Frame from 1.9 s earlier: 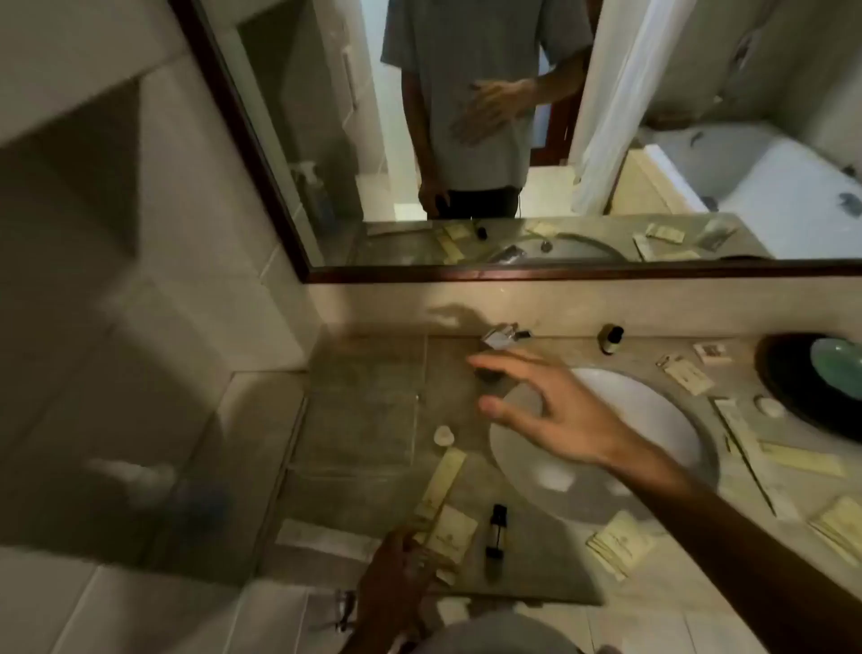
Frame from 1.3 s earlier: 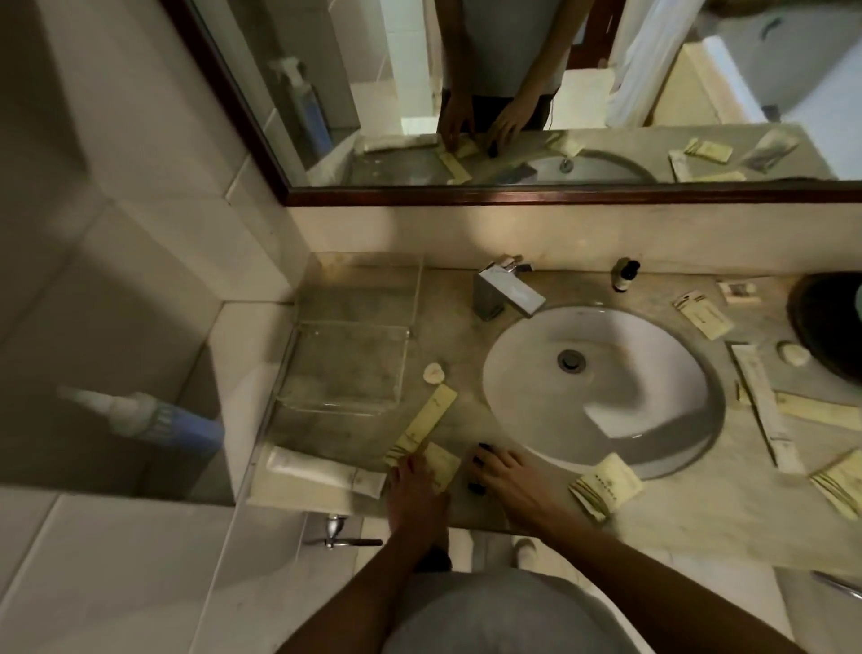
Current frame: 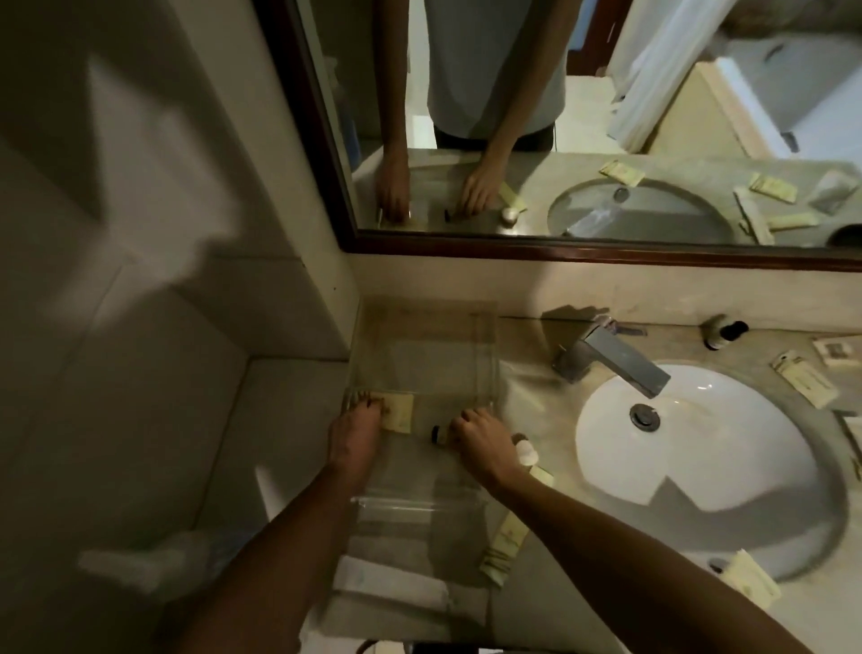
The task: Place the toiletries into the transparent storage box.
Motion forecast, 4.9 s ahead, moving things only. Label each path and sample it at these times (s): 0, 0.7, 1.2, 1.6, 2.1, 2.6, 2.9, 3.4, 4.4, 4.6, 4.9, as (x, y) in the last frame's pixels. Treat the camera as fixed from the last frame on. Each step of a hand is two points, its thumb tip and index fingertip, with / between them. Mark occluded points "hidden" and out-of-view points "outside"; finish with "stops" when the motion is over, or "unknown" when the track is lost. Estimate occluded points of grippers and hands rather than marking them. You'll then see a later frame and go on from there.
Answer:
small dark bottle: (448, 436) (461, 415) stops
small white heart-shaped soap: (525, 453) (525, 455) (472, 477) stops
long yellow packet: (513, 530) (513, 530) (513, 530) (510, 544) (441, 485) (413, 475) stops
long white packet: (408, 591) (408, 591) (408, 591) (408, 591) (408, 591) (408, 591) (412, 562) (423, 444) stops
square yellow sachet: (749, 581) (749, 581) (749, 581) (749, 581) (749, 581) (749, 581) (749, 581) (749, 581) (795, 611) (850, 641) outside
left hand: (370, 416)/(379, 409) (454, 471)/(460, 450) (444, 466)/(445, 452) (468, 478)/(465, 462) (373, 431)/(381, 431) (374, 467)/(377, 458) (373, 471)/(384, 459) (384, 463)/(388, 435) (746, 622)/(727, 554) (773, 610)/(784, 576) (848, 616)/(849, 563)
right hand: (454, 435)/(453, 431) (519, 468)/(527, 455) (476, 490)/(464, 454) (527, 548)/(511, 517) (457, 514)/(459, 479) (409, 575)/(408, 540) (451, 569)/(442, 549) (463, 467)/(460, 431) outside/(808, 605) outside outside

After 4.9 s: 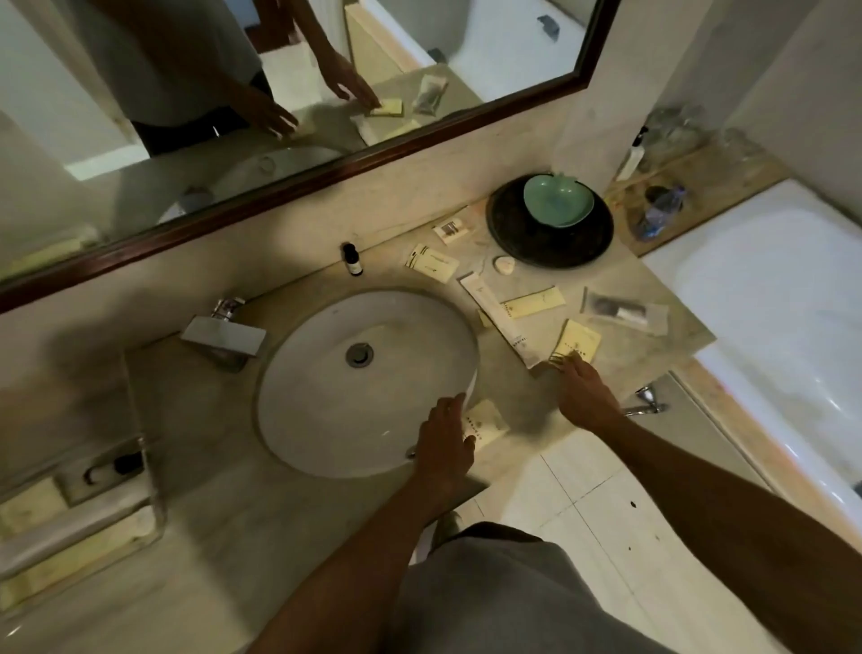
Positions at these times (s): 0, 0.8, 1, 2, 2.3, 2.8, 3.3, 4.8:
long white packet: (74, 527) (74, 527) (74, 527) (74, 527) (74, 527) (74, 527) (61, 524) (100, 594)
square yellow sachet: (482, 425) (473, 449) (473, 449) (363, 515) (162, 582) outside outside (15, 524)
square yellow sachet: (575, 345) (525, 420) (477, 445) hidden hidden hidden hidden hidden
long white packet: (500, 320) (500, 320) (500, 320) (405, 437) (259, 565) outside stops
left hand: (472, 439)/(464, 397) (459, 457)/(445, 423) (459, 460)/(438, 418) (395, 522)/(373, 466) (232, 573)/(201, 523) (83, 636)/(47, 594) outside/(29, 604) (41, 551)/(23, 505)
right hand: (565, 399)/(565, 363) (522, 445)/(523, 408) (476, 465)/(471, 420) (451, 457)/(450, 442) (294, 554)/(287, 529) (134, 602)/(111, 582) (95, 526)/(90, 500) (136, 569)/(139, 558)

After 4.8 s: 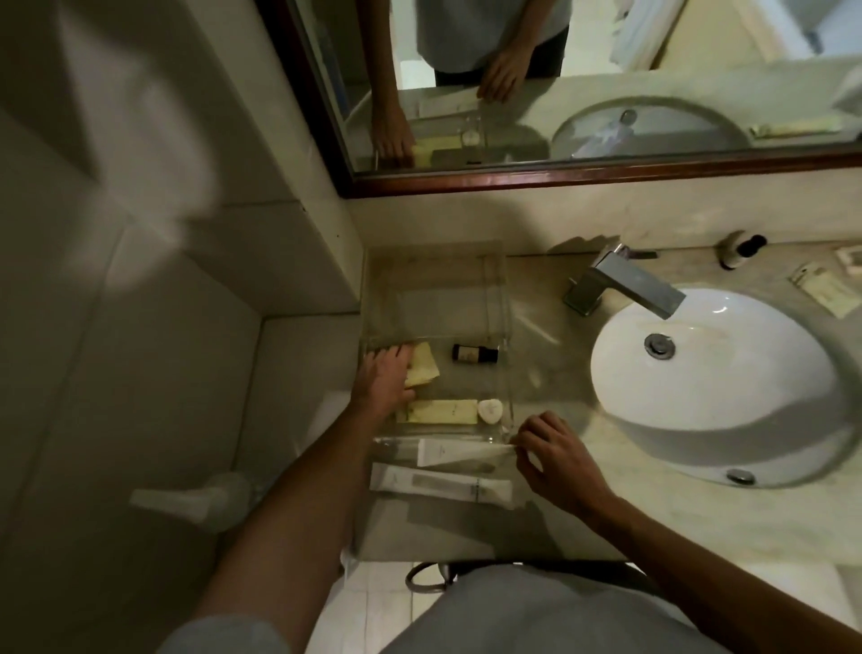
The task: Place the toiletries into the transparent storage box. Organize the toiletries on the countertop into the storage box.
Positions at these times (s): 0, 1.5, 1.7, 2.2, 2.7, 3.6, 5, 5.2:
long white packet: (451, 452) (432, 455) stops
square yellow sachet: (418, 365) (395, 361) stops
small clear cotton swab packet: (851, 259) (851, 259) (851, 259) (851, 259) (851, 259) (851, 259) outside outside
left hand: (417, 394)/(412, 351) (554, 400)/(563, 376) (668, 426)/(680, 397) outside outside outside outside outside
right hand: (516, 454)/(511, 444) (678, 437)/(673, 421) (831, 434)/(831, 409) outside outside outside outside outside

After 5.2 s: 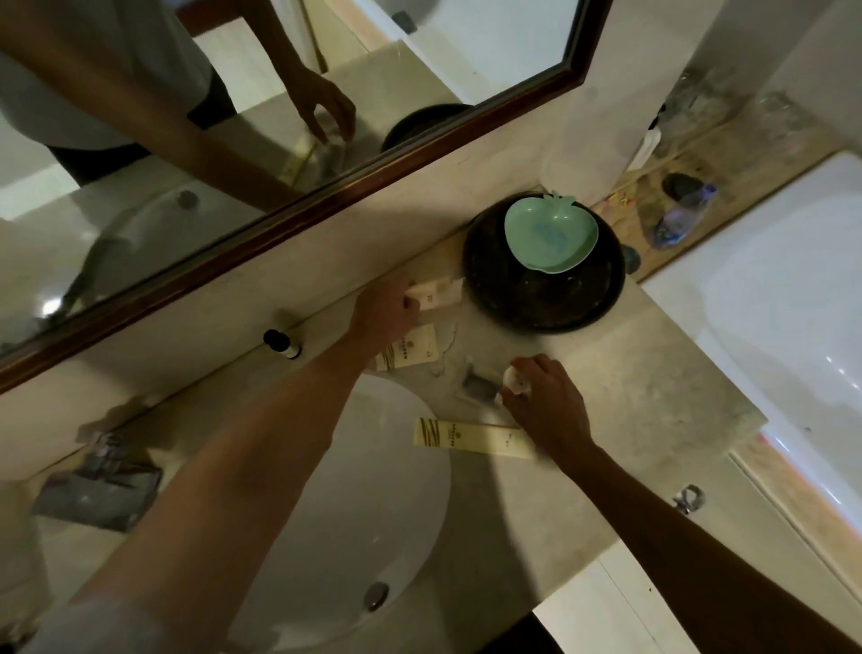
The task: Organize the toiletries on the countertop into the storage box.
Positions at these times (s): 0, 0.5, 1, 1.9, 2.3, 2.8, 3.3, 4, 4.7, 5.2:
razor in translucent packet: (489, 388) (484, 388) (480, 386) (510, 401) (405, 481) outside outside outside outside outside
long yellow packet: (474, 437) (474, 437) (474, 437) (474, 457) (360, 542) outside outside stops
small white heart-shaped soap: (515, 379) (507, 380) (496, 392) (526, 400) (437, 473) outside outside outside outside outside
small clear cotton swab packet: (434, 293) (411, 300) (429, 346) (503, 474) (407, 533) outside outside outside outside outside
pale yellow striped sachet: (408, 348) (408, 348) (423, 358) hidden hidden hidden hidden hidden outside outside
left hand: (412, 298)/(413, 285) (414, 319)/(396, 291) (418, 379)/(415, 324) (475, 487)/(479, 451) (385, 573)/(382, 515) outside outside outside outside outside
right hand: (502, 391)/(512, 363) (496, 392)/(506, 364) (484, 400)/(494, 380) (514, 407)/(531, 397) (433, 483)/(448, 470) outside outside outside outside outside

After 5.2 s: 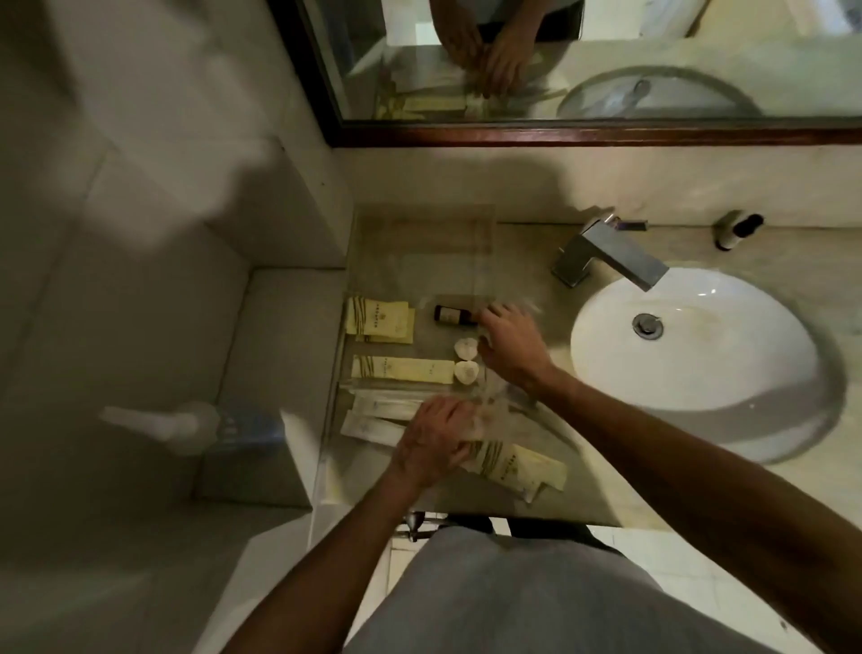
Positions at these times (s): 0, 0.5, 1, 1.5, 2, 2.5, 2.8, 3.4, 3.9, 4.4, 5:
square yellow sachet: (379, 318) (394, 318) (397, 334) (403, 338) (422, 410) (430, 426) (415, 433) (405, 438) (393, 436) (391, 421) (390, 417)
long yellow packet: (532, 465) (532, 465) (532, 465) (532, 465) (532, 465) (532, 465) (494, 454) (396, 341) (363, 357) stops
small clear cotton swab packet: (474, 423) (432, 367) (432, 367) (432, 367) (432, 367) (432, 367) (432, 367) (432, 367) (425, 371) (419, 374) (408, 355)
pale yellow striped sachet: (509, 467) (509, 467) (503, 461) (528, 401) (429, 382) hidden hidden hidden hidden hidden hidden
left hand: (468, 446)/(472, 406) (397, 331)/(392, 300) (399, 362)/(384, 320) (409, 368)/(394, 321) (423, 446)/(409, 392) (431, 459)/(424, 399) (403, 469)/(407, 413) (391, 474)/(395, 417) (379, 471)/(379, 414) (379, 459)/(379, 400) (380, 455)/(380, 398)
right hand: (482, 337)/(473, 316) (543, 399)/(541, 384) (516, 496)/(518, 451) (536, 405)/(533, 389) (444, 374)/(430, 365) (435, 397)/(422, 398) (499, 468)/(506, 437) (422, 348)/(420, 322) (408, 350)/(396, 339) (424, 392)/(430, 370) (431, 374)/(427, 356)

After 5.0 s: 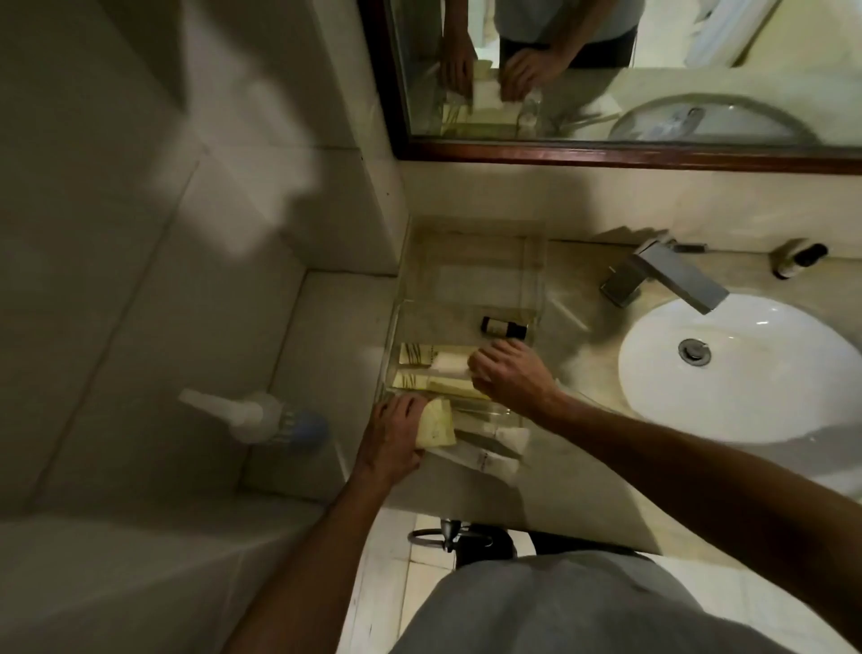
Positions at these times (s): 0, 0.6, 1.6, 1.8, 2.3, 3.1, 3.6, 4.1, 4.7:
square yellow sachet: (432, 423) (444, 375) (444, 365) (443, 367) (428, 382) (430, 365) (498, 369) (484, 371) (484, 371)
razor in translucent packet: (593, 420) (593, 420) (578, 442) (594, 446) (418, 331) (438, 331) stops
small clear cotton swab packet: (455, 363) (459, 321) (574, 371) (574, 371) (574, 371) (570, 373) (572, 374) (577, 373) (474, 318)
left hand: (423, 460)/(426, 403) (432, 405)/(436, 356) (429, 394)/(438, 348) (424, 391)/(438, 351) (411, 417)/(420, 366) (424, 392)/(425, 347) (491, 390)/(501, 345) (425, 373)/(425, 352) (423, 375)/(427, 355)
right hand: (478, 383)/(475, 365) (480, 335)/(477, 320) (581, 460)/(586, 434) (587, 461)/(595, 440) (427, 332)/(429, 322) (597, 383)/(599, 373) (590, 385)/(600, 368) (591, 391)/(599, 379) (482, 332)/(486, 311)

